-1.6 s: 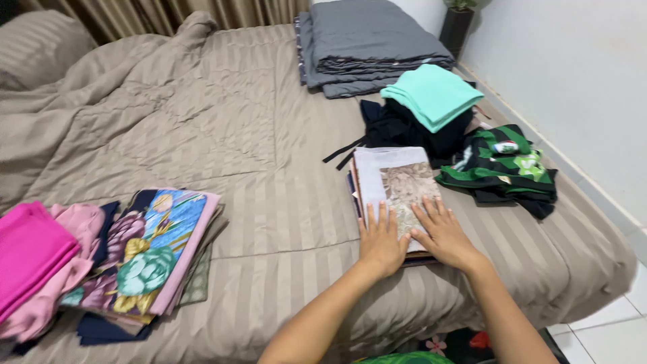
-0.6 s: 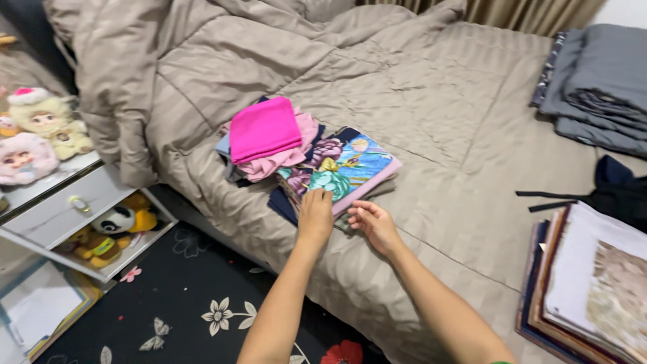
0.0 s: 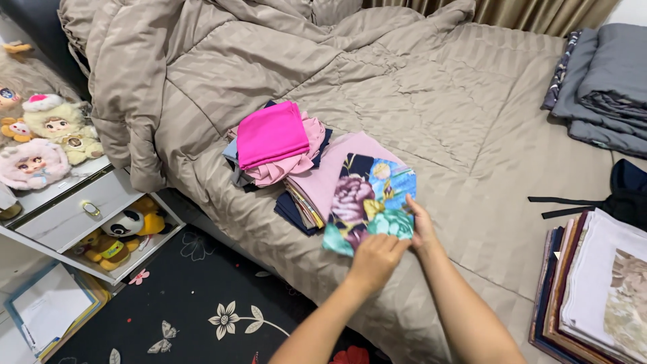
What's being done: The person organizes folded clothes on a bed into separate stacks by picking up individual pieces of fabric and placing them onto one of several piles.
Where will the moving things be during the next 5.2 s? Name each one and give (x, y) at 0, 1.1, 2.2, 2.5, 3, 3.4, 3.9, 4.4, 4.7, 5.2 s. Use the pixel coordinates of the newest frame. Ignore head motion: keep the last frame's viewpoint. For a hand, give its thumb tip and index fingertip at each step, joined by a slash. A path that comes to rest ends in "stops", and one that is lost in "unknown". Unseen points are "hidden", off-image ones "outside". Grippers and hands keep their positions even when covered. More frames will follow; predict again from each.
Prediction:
blue floral folded cloth: (370, 202) (407, 228) (455, 233) (457, 235) (458, 235) (459, 237) (459, 243) (470, 243) stops
light pink folded cloth: (336, 170) (336, 170) (336, 170) (336, 170) (336, 170) (336, 170) (336, 170) (336, 170) (336, 170) (353, 169)
left hand: (400, 251)/(405, 246) (383, 236)/(365, 207) (419, 230)/(406, 214) (437, 226)/(435, 199) (428, 223)/(430, 201) (436, 241)/(422, 220) (420, 248)/(399, 211) (379, 238)/(375, 231) (366, 243)/(364, 246) (354, 232)/(361, 227)
right hand: (414, 192)/(397, 193) (434, 218)/(433, 206) (487, 253)/(521, 243) (489, 249)/(505, 241) (495, 249)/(505, 244) (490, 252)/(498, 252) (487, 259)/(500, 248) (419, 243)/(423, 227) (348, 228)/(347, 215) (361, 192)/(358, 194)

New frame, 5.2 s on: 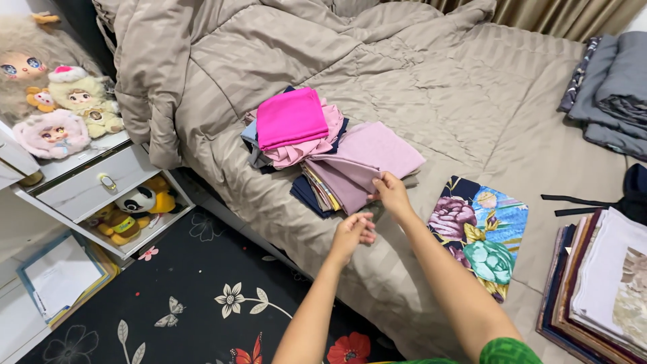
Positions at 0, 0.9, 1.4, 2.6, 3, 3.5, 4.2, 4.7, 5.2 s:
light pink folded cloth: (368, 158) (385, 202) (400, 209) (479, 237) (478, 235) (478, 238) (476, 237) (481, 237) (487, 237)
left hand: (364, 219)/(371, 215) (357, 189)/(384, 180) (371, 205)/(377, 191) (445, 238)/(450, 217) (440, 246)/(430, 217) (436, 244)/(421, 214) (443, 230)/(439, 206) (440, 249)/(432, 220) (437, 241)/(430, 210)
right hand: (374, 181)/(371, 182) (418, 215)/(420, 207) (428, 220)/(427, 198) (505, 260)/(513, 249) (496, 274)/(505, 260) (490, 272)/(502, 261) (506, 247)/(533, 239) (499, 279)/(522, 269) (503, 281)/(536, 268)

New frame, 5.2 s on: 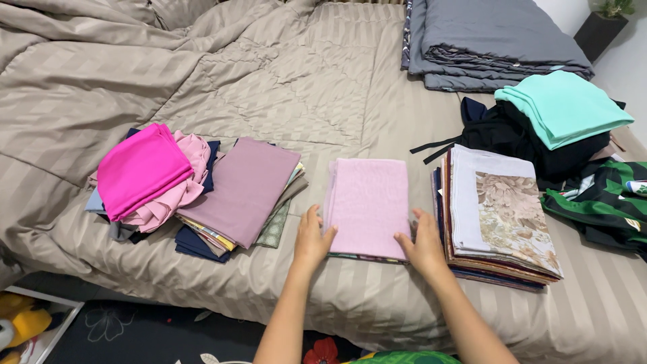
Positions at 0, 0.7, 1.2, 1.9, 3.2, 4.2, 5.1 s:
mauve folded cloth: (242, 190) (242, 190) (230, 191) (246, 190) (374, 209) (372, 209) (368, 211)
left hand: (335, 228)/(316, 203) (336, 262)/(326, 257) (255, 252)/(265, 251) (253, 223)/(265, 209) (339, 201)/(346, 196) (344, 222)/(326, 204) (335, 247)/(310, 217)
right hand: (397, 235)/(414, 212) (356, 253)/(366, 248) (256, 235)/(242, 222) (288, 212)/(279, 204) (400, 218)/(412, 204) (402, 222)/(414, 211) (383, 242)/(390, 238)

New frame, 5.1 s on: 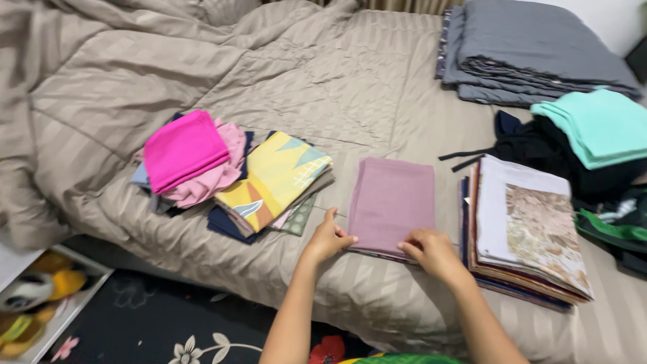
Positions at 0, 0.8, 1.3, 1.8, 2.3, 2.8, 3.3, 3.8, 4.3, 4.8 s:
yellow patterned folded cloth: (275, 181) (280, 165) (280, 163) (280, 161) (280, 164) (281, 164) (301, 192) (351, 197) (403, 196) (401, 212)
left hand: (354, 240)/(332, 209) (266, 249)/(259, 241) (259, 216)/(253, 208) (255, 222)/(253, 207) (257, 209)/(254, 203) (269, 211)/(263, 205) (241, 222)/(265, 209) (309, 196)/(313, 190) (366, 215)/(371, 194) (385, 183)/(372, 172)
right hand: (402, 241)/(410, 238) (274, 201)/(271, 197) (276, 193)/(273, 192) (278, 187)/(277, 188) (282, 196)/(286, 194) (286, 189)/(280, 188) (324, 204)/(317, 194) (389, 191)/(373, 185) (434, 217)/(428, 197) (435, 202)/(453, 200)

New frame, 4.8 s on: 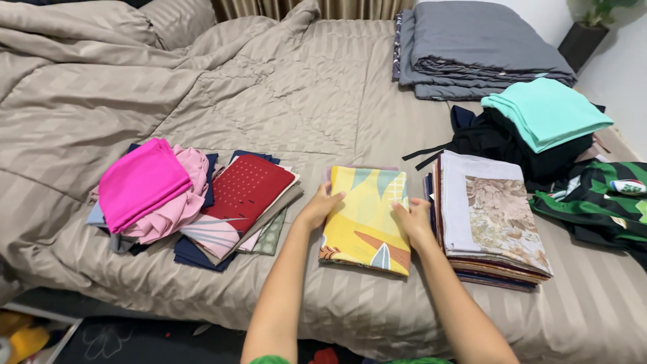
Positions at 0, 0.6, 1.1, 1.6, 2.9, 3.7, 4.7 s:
left hand: (344, 193)/(332, 183) (348, 203)/(364, 190) (341, 185)/(342, 183) (335, 188)/(328, 182) (330, 229)/(313, 208) (352, 255)/(356, 230) (247, 262)/(255, 258)
right hand: (395, 205)/(413, 199) (388, 192)/(393, 187) (390, 192)/(407, 180) (392, 192)/(409, 181) (393, 228)/(408, 218) (352, 257)/(360, 225) (226, 242)/(223, 234)

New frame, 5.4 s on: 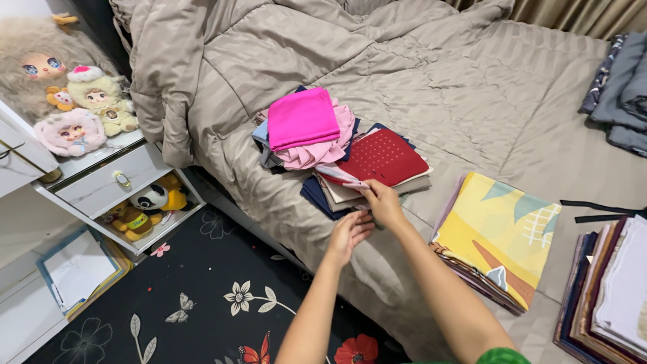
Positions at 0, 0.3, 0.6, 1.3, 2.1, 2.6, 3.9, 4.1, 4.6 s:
red and pink patterned folded cloth: (374, 162) (378, 179) (378, 184) (375, 190) (382, 190) (452, 204) (490, 237) stops
left hand: (353, 216)/(363, 215) (322, 205)/(361, 204) (315, 189)/(330, 182) (343, 203)/(332, 198) (348, 188)/(353, 167) (415, 178)/(421, 155) (464, 216)/(478, 195) (464, 221)/(462, 194) (453, 249)/(446, 218)
right hand: (363, 189)/(360, 186) (393, 220)/(390, 215) (399, 226)/(393, 217) (395, 218)/(400, 214) (408, 203)/(397, 201) (500, 209)/(478, 195) (529, 244)/(537, 231) (528, 251)/(543, 241) (516, 277)/(534, 274)

